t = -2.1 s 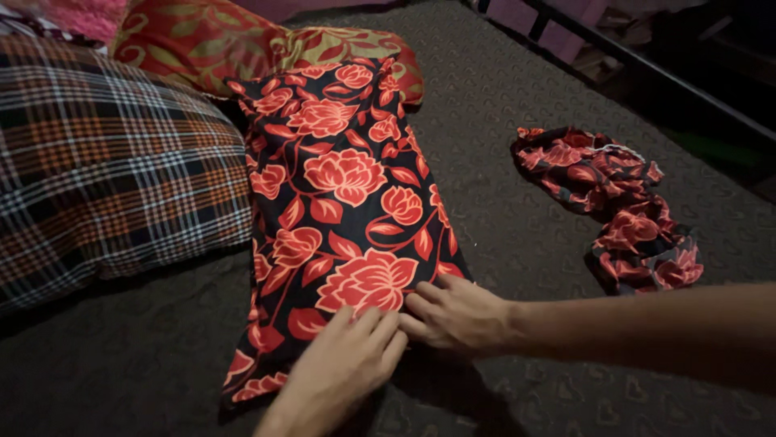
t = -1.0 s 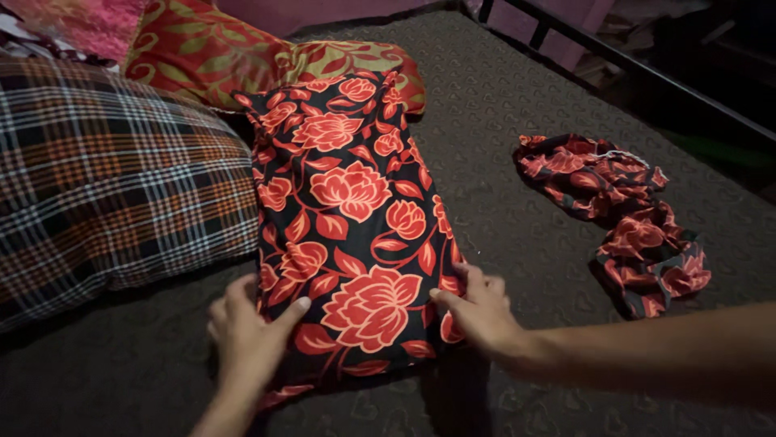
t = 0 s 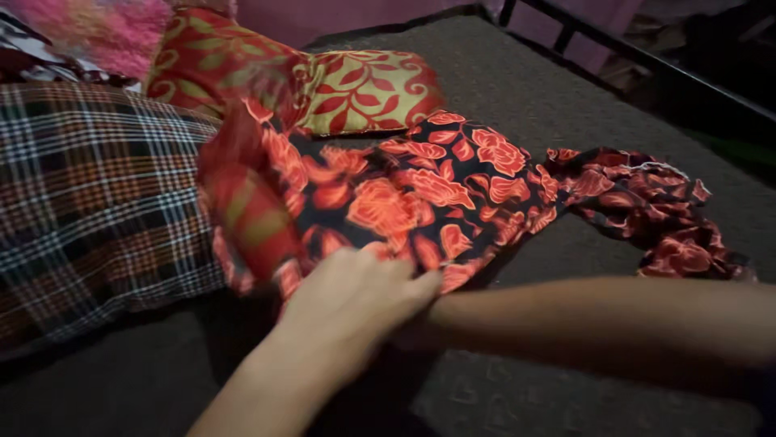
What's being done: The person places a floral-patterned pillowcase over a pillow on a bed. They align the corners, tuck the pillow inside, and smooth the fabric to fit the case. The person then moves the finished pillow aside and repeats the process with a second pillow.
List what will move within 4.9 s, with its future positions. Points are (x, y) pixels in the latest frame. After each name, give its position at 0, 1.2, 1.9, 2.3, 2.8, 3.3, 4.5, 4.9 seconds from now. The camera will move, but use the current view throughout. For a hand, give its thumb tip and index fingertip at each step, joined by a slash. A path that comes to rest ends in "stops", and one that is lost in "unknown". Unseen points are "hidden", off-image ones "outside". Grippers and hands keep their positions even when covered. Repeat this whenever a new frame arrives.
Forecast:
pillow in black and red floral case: (382, 206) (373, 227) (378, 238) (340, 216) (355, 230) (350, 242) (356, 214) (357, 199)
left hand: (394, 313)/(422, 281) (211, 211)/(189, 235) (236, 227)/(216, 243) (135, 167)/(127, 165) (201, 225)/(161, 207) (186, 243)/(147, 273) (237, 265)/(224, 267) (260, 255)/(230, 263)
right hand: (330, 374)/(331, 388) (291, 388)/(309, 363) outside (296, 407)/(285, 396) outside outside/(274, 421) (362, 352)/(351, 323) (406, 330)/(386, 309)

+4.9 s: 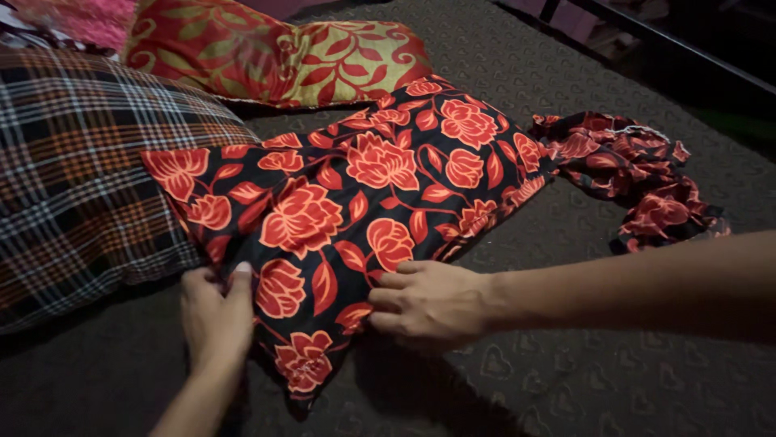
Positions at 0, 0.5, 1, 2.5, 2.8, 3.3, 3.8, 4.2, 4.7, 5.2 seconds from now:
pillow in black and red floral case: (352, 200) (337, 192) (315, 189) (297, 203) (324, 208) (349, 204) (342, 206) (358, 220) (358, 233) (348, 315)
left hand: (250, 266)/(218, 274) (257, 264)/(243, 238) (347, 326)/(347, 240) (320, 289)/(349, 238) (341, 302)/(350, 249) (258, 302)/(175, 281) (105, 318)/(108, 319) (203, 332)/(187, 330) (213, 363)/(210, 351) outside
right hand: (411, 342)/(389, 320) (411, 342)/(391, 324) (444, 281)/(429, 254) (527, 175)/(530, 192) (553, 205)/(568, 187) (422, 271)/(386, 234) (427, 272)/(381, 242) (426, 294)/(368, 256) (416, 276)/(352, 235) (374, 422)/(312, 395)

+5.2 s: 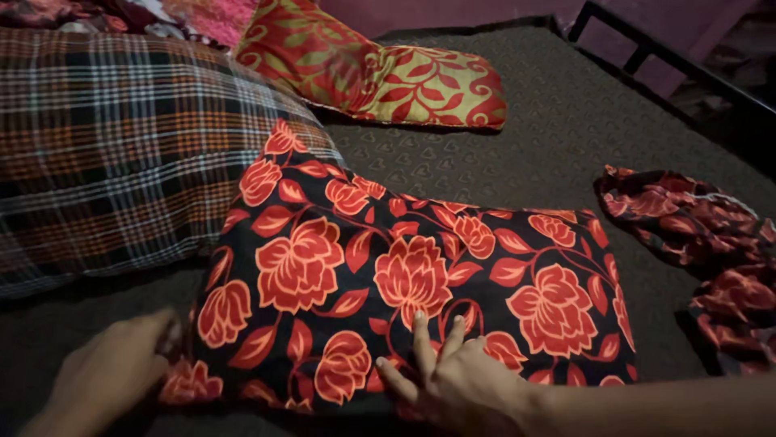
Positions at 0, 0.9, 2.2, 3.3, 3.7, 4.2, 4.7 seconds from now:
pillow in black and red floral case: (406, 297) (395, 275) (395, 276) (352, 289) (378, 313) (460, 178) (649, 81)
left hand: (158, 358)/(158, 342) (221, 168)/(217, 156) (322, 203)/(296, 158) (178, 112)/(182, 121) (236, 188)/(232, 127) (349, 139)/(398, 86) (539, 11)/outside
right hand: (416, 389)/(367, 350) (383, 230)/(392, 198) (507, 227)/(508, 202) (438, 258)/(453, 207) (445, 298)/(427, 234) (571, 166)/(587, 14) (674, 3)/outside

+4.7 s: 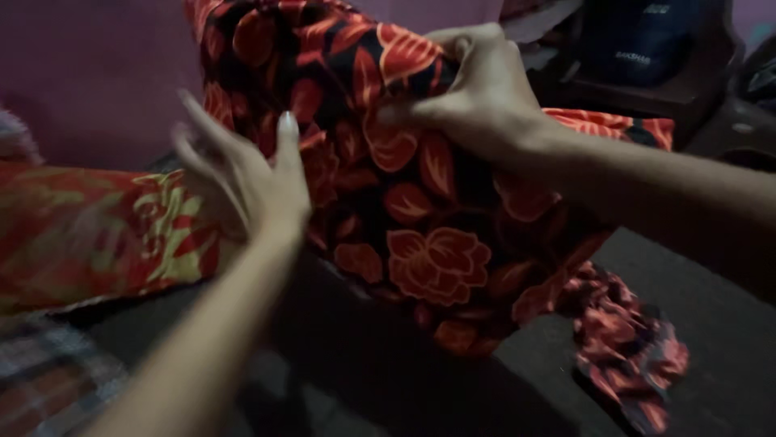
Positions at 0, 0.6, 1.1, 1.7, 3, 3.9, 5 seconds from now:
pillow in black and red floral case: (400, 182) (370, 198) (390, 207) (380, 184) stops
crumpled black and red floral pillowcase: (624, 346) (624, 346) (624, 346) (543, 269) (192, 286) (198, 265) (81, 328)
red and gold leaf-patterned pillow: (103, 237) (103, 237) (103, 237) (103, 237) (103, 237) (149, 137) (27, 233)
left hand: (287, 123)/(178, 92) (369, 240)/(348, 207) (369, 240)/(354, 200) (427, 304)/(404, 245) (204, 218)/(190, 247) (120, 162)/(102, 169) (187, 201)/(141, 166)
right hand: (388, 112)/(395, 73) (406, 173)/(427, 174) (425, 175)/(439, 177) (532, 287)/(546, 263) (276, 285)/(275, 242) (277, 282)/(279, 260) (306, 272)/(293, 251)

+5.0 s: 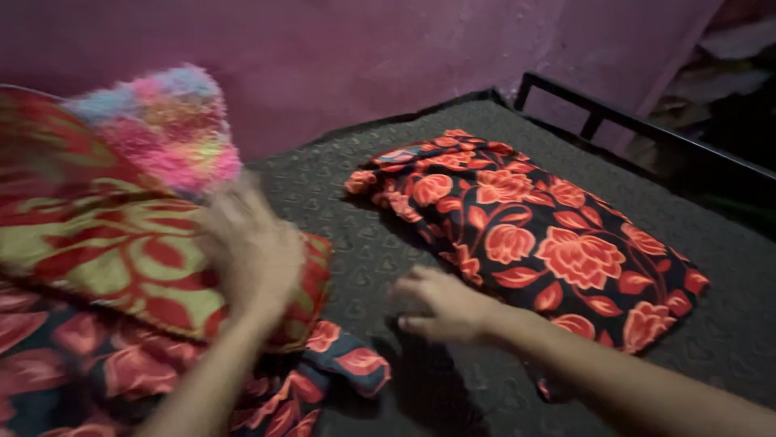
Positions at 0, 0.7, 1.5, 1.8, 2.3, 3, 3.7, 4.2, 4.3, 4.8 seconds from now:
pillow in black and red floral case: (527, 231) (488, 237) (499, 265) (490, 255) (497, 251) (501, 244) (495, 252) (482, 258) (472, 257) (478, 249)
red and gold leaf-patterned pillow: (121, 243) (260, 263) stops
left hand: (283, 225)/(239, 182) (506, 279)/(438, 268) (374, 181)/(356, 185) (370, 174)/(362, 172) (359, 178)/(358, 172) (357, 159)/(357, 166) (359, 150)/(354, 160) (365, 172)/(331, 154) (347, 163)/(314, 158) (375, 223)/(346, 227)
right hand: (405, 327)/(390, 295) (582, 227)/(598, 225) (539, 174)/(539, 181) (470, 159)/(485, 150) (469, 169)/(475, 165) (481, 147)/(487, 156) (480, 151)/(493, 156) (497, 142)/(498, 140) (532, 146)/(521, 153) (530, 177)/(514, 191)

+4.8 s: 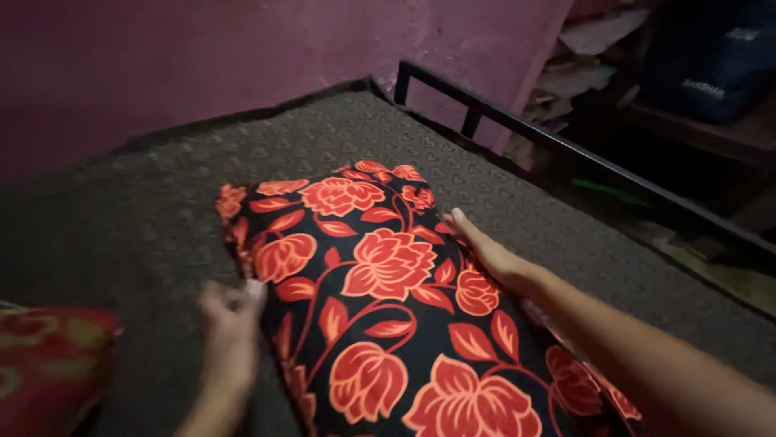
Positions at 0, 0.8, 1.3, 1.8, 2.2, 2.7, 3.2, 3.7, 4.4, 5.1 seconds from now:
pillow in black and red floral case: (394, 310) (405, 262) (376, 261) (424, 271) (411, 278) (402, 274) (428, 262) (420, 286) stops
left hand: (249, 283)/(214, 282) (328, 262)/(225, 283) (394, 354)/(282, 339) (498, 424)/(362, 389) (268, 261)/(210, 236) (253, 287)/(212, 235) (244, 272)/(209, 240) (227, 266)/(192, 234) (274, 407)/(242, 344) outside/(252, 381)
right hand: (457, 212)/(440, 222) (423, 234)/(465, 179) (501, 280)/(518, 270) (555, 270)/(579, 254) (324, 268)/(348, 193) (213, 254)/(182, 204) (221, 195)/(222, 188) (250, 406)/(263, 297) outside/(375, 403) outside/(363, 409)

